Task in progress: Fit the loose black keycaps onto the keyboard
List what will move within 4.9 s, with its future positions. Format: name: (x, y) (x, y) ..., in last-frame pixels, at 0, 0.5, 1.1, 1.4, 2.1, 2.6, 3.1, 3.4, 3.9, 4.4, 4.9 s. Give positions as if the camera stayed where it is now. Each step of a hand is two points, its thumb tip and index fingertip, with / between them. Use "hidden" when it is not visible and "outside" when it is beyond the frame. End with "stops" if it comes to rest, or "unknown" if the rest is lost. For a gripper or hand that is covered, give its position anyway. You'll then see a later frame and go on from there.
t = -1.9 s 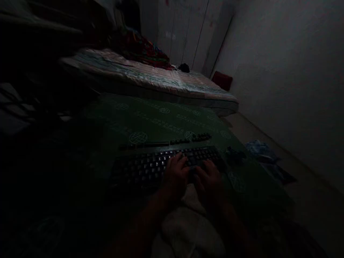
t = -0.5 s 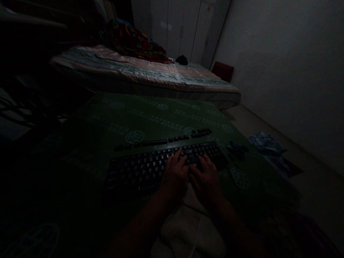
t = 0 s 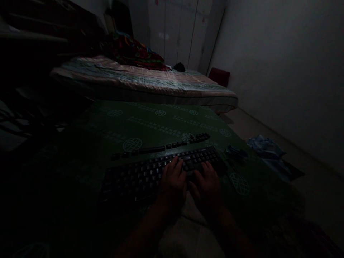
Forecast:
left hand: (182, 179)/(186, 176) (185, 179)/(187, 177) (185, 178)/(186, 177) (183, 177)/(187, 173) stops

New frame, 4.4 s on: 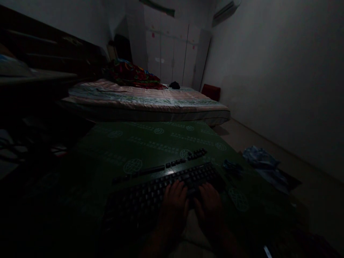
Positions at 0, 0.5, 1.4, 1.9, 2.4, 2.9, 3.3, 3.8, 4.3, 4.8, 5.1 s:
black keycap: hidden hidden hidden hidden hidden (189, 151) (198, 159) (200, 172) (197, 173) (199, 168) (199, 168)
right hand: (197, 199)/(198, 189) (198, 199)/(199, 188) (198, 199)/(199, 189) (202, 168)/(198, 167) (192, 153)/(192, 155) (191, 152)/(192, 153) (201, 166)/(198, 166) (204, 187)/(203, 188) (202, 188)/(200, 188) (204, 188)/(205, 188) (202, 186)/(204, 188)

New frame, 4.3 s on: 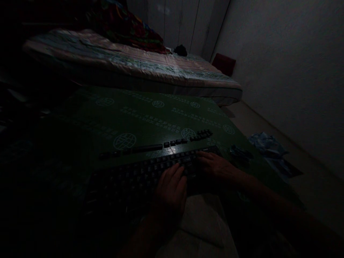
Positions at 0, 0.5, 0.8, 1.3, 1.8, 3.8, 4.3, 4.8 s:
left hand: (184, 185)/(188, 180) (185, 184)/(188, 181) (185, 183)/(187, 180) (184, 184)/(187, 179) (183, 183)/(186, 179) (231, 187)/(233, 192) (216, 202)/(217, 208) (230, 173)/(234, 177)
right hand: (202, 174)/(200, 173) (204, 173)/(205, 173) (202, 171)/(204, 173) (208, 175)/(206, 173) (223, 190)/(219, 184) unknown

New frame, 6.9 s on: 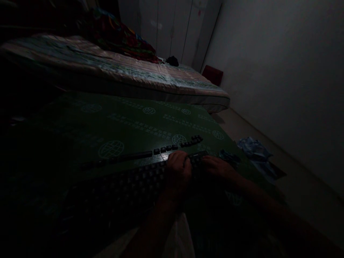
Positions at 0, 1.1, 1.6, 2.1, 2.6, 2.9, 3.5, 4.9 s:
left hand: (186, 159)/(190, 158) (189, 161)/(193, 162) (189, 161)/(193, 162) (190, 162)/(193, 163) (187, 161)/(190, 163) (187, 162)/(190, 161) (188, 164)/(192, 163) (207, 171)/(207, 172)
right hand: (206, 174)/(203, 174) (206, 179)/(201, 177) (207, 180)/(202, 177) (208, 182)/(204, 176) (205, 145)/(202, 145) (198, 137)/(195, 138) unknown

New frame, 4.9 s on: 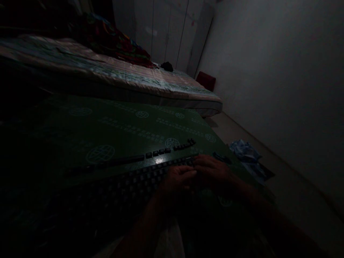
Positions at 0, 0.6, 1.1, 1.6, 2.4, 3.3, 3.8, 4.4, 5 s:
black keycap: (195, 166) (199, 173) (206, 168) (201, 166) (198, 164) hidden hidden hidden hidden
left hand: (198, 173)/(199, 174) (200, 180)/(201, 179) (195, 168)/(196, 167) (188, 162)/(188, 161) (188, 164)/(189, 162) (190, 165)/(190, 163) (191, 166)/(191, 164) (191, 167)/(190, 164) (193, 170)/(191, 166)
right hand: (198, 176)/(193, 173) (203, 182)/(196, 178) (209, 178)/(204, 175) (204, 177)/(200, 176) (201, 175)/(200, 177) (202, 183)/(198, 177) (205, 181)/(201, 173) (227, 197)/(224, 191) (224, 196)/(221, 191)

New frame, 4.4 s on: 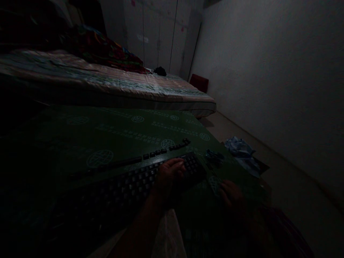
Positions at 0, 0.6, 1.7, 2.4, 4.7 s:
left hand: (184, 164)/(184, 162) (185, 166)/(185, 163) (185, 167)/(185, 164) (187, 168)/(187, 167) (186, 170)/(187, 170)

